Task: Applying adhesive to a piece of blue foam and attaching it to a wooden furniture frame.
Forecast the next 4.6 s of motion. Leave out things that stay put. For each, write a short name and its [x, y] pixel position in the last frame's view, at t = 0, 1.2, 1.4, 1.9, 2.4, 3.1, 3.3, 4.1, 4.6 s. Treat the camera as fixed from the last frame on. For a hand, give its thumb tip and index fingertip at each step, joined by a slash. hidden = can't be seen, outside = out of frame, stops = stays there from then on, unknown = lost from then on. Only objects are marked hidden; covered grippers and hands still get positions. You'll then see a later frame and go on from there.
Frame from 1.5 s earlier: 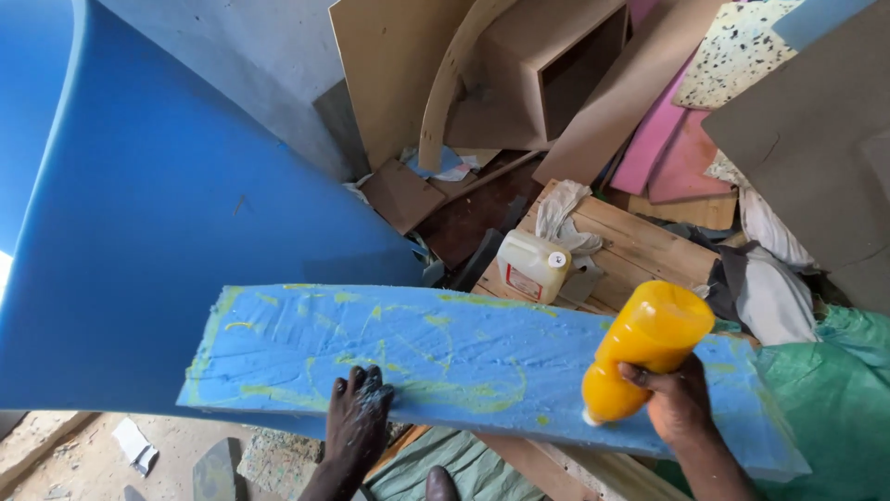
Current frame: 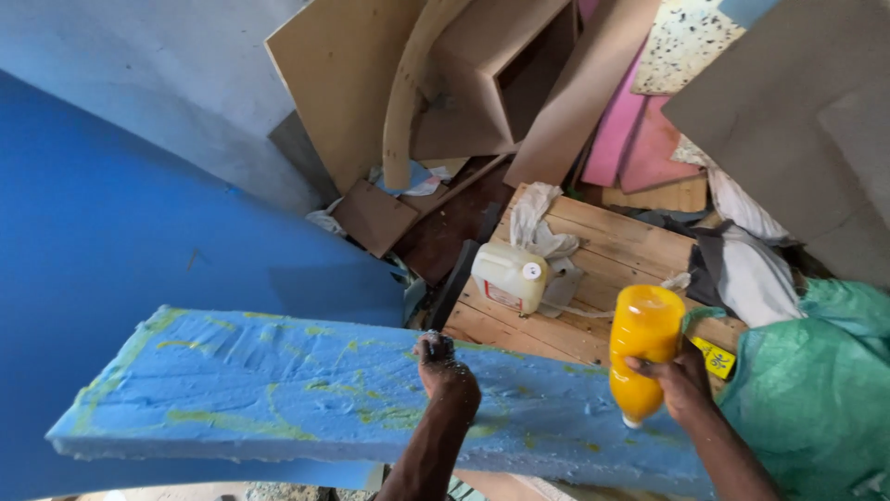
long blue foam strip: [396, 397] [395, 398] [401, 399] [423, 373] [404, 368] [412, 404] [395, 411] [386, 392] [378, 392]
yellow glue bottle: [644, 351] [614, 360] [568, 339] [596, 376] [490, 290] [669, 355] [653, 354] [607, 341] [601, 343]
left hand: [436, 388]/[445, 357] [462, 423]/[445, 373] [461, 379]/[448, 358] [460, 349]/[453, 330] [462, 353]/[450, 330] [444, 388]/[448, 346] [458, 399]/[445, 374] [461, 393]/[451, 376] [455, 399]/[447, 389]
right hand: [629, 362]/[649, 331] [607, 377]/[614, 349] [543, 352]/[567, 318] [572, 360]/[576, 329] [446, 325]/[457, 295] [669, 339]/[682, 357] [659, 337]/[653, 345] [605, 319]/[613, 337] [569, 309]/[561, 303]

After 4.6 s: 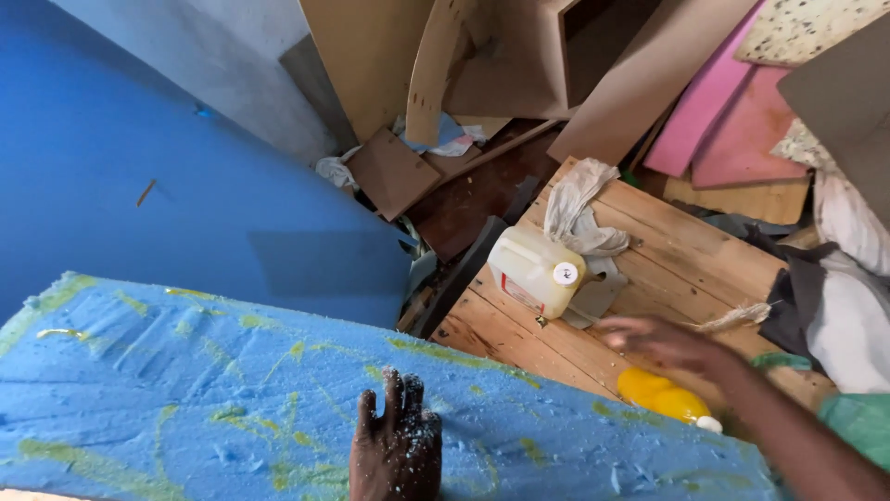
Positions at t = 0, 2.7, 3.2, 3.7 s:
long blue foam strip: [334, 411] [524, 457] [581, 455] [568, 480]
left hand: [433, 439]/[427, 419] [436, 418]/[449, 396] [459, 358]/[469, 352] [451, 377]/[452, 367]

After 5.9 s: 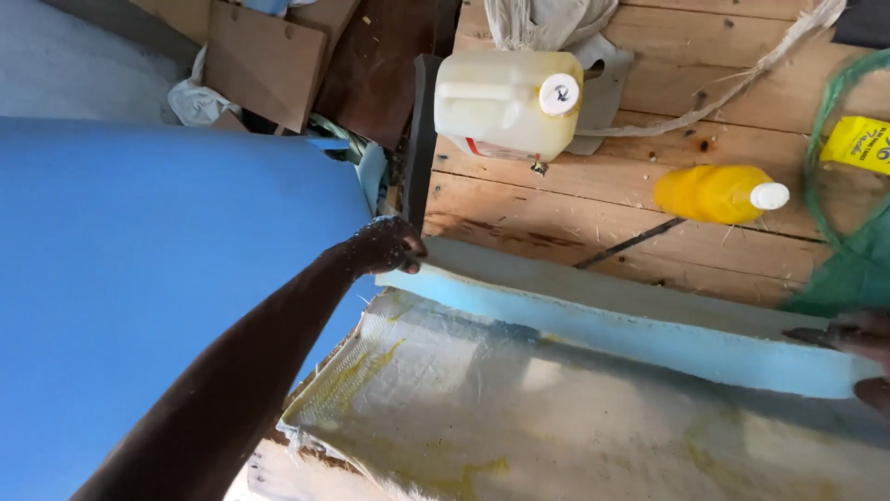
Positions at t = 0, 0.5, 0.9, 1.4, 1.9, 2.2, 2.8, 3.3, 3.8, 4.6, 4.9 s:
long blue foam strip: [654, 323] [653, 320] [672, 318] [688, 320] [710, 315] [711, 322] [733, 336] [733, 334] [748, 339] [716, 336] [726, 332]
left hand: [424, 271]/[424, 250] [428, 261]/[404, 258] [431, 267]/[400, 266] [447, 263]/[424, 253] [495, 272]/[484, 250] [526, 287]/[494, 255] [546, 293]/[575, 288] [807, 357]/[742, 310] [809, 344]/[721, 324] outside outside

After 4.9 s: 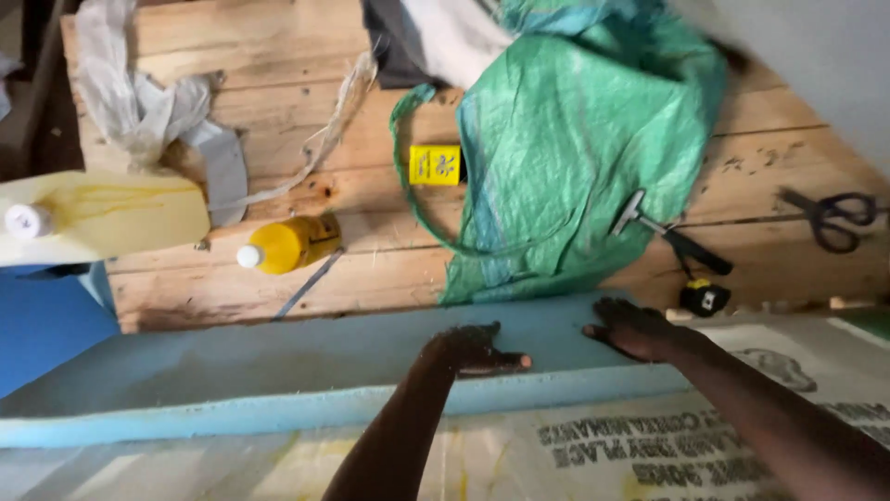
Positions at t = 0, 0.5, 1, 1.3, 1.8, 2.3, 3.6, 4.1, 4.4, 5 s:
long blue foam strip: [362, 365] [376, 371] [381, 365] [387, 367] [384, 370] [366, 365] [375, 365] [363, 373] [362, 376] [298, 376]
left hand: [526, 370]/[498, 320] [529, 344]/[489, 323] [524, 324]/[486, 305] [512, 314]/[480, 294] [511, 321]/[479, 304] [492, 335]/[459, 318] [309, 354]/[282, 345] [303, 350]/[281, 336] [318, 356]/[292, 351] [159, 383]/[149, 364]
right hand: [584, 329]/[594, 307] [581, 315]/[591, 300] [574, 279]/[590, 279] [599, 288]/[595, 284] [589, 293]/[594, 293] [586, 324]/[595, 312] [431, 325]/[441, 316] [368, 343]/[373, 342] [354, 379]/[360, 347] [194, 418]/[215, 377]

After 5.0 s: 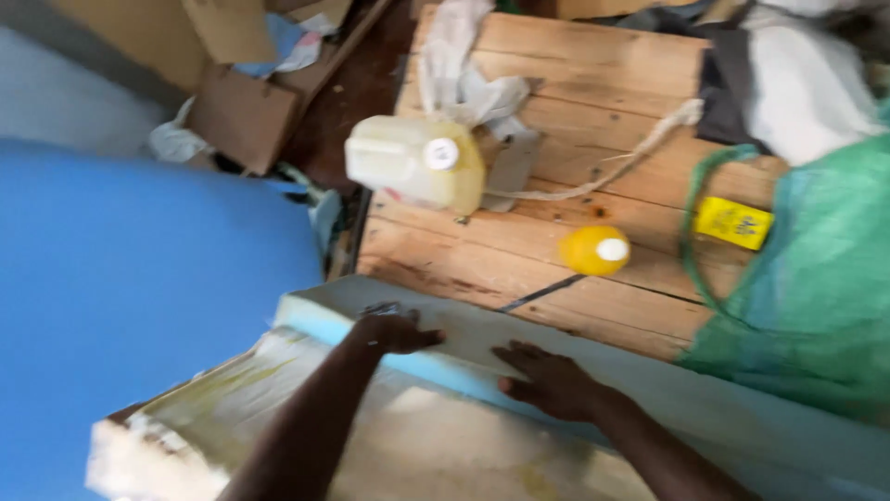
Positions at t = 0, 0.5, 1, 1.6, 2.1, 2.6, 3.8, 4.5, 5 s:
long blue foam strip: [591, 383] [567, 373] [553, 366] [526, 366] [582, 375] [643, 402] [643, 410] [690, 424] [669, 416]
left hand: [446, 336]/[412, 313] [356, 300]/[331, 285] [346, 306]/[320, 305] [319, 313]/[312, 308] [455, 354]/[461, 350] [655, 396]/[603, 374] [792, 451]/[728, 412] [813, 449]/[732, 407] outside/[724, 427]
right hand: [501, 385]/[494, 350] [469, 358]/[469, 335] [420, 368]/[433, 327] [433, 358]/[427, 328] [595, 415]/[587, 376] [727, 408]/[706, 374] outside outside/[883, 411] outside/[747, 440]

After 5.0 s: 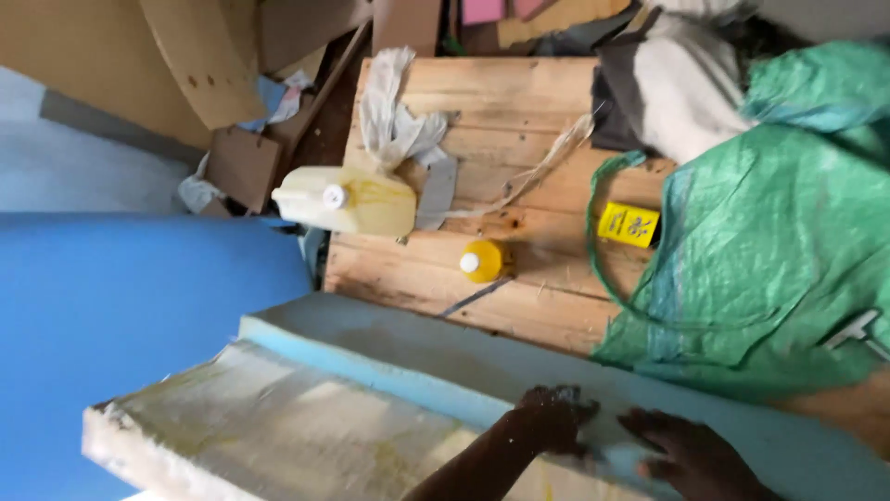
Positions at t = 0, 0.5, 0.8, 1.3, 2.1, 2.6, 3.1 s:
long blue foam strip: [556, 401] [542, 400] [540, 400] [530, 398] [515, 388] [514, 386] [522, 386]
left hand: [594, 474]/[601, 409] [597, 456]/[598, 405] [601, 430]/[601, 402] [607, 444]/[597, 402] [599, 490]/[599, 414] [606, 488]/[599, 416] [607, 491]/[612, 399]
right hand: [644, 478]/[633, 422] [634, 461]/[622, 417] [637, 446]/[625, 413] [645, 468]/[642, 412] [657, 500]/[646, 421] outside/[671, 418] outside/[684, 425]

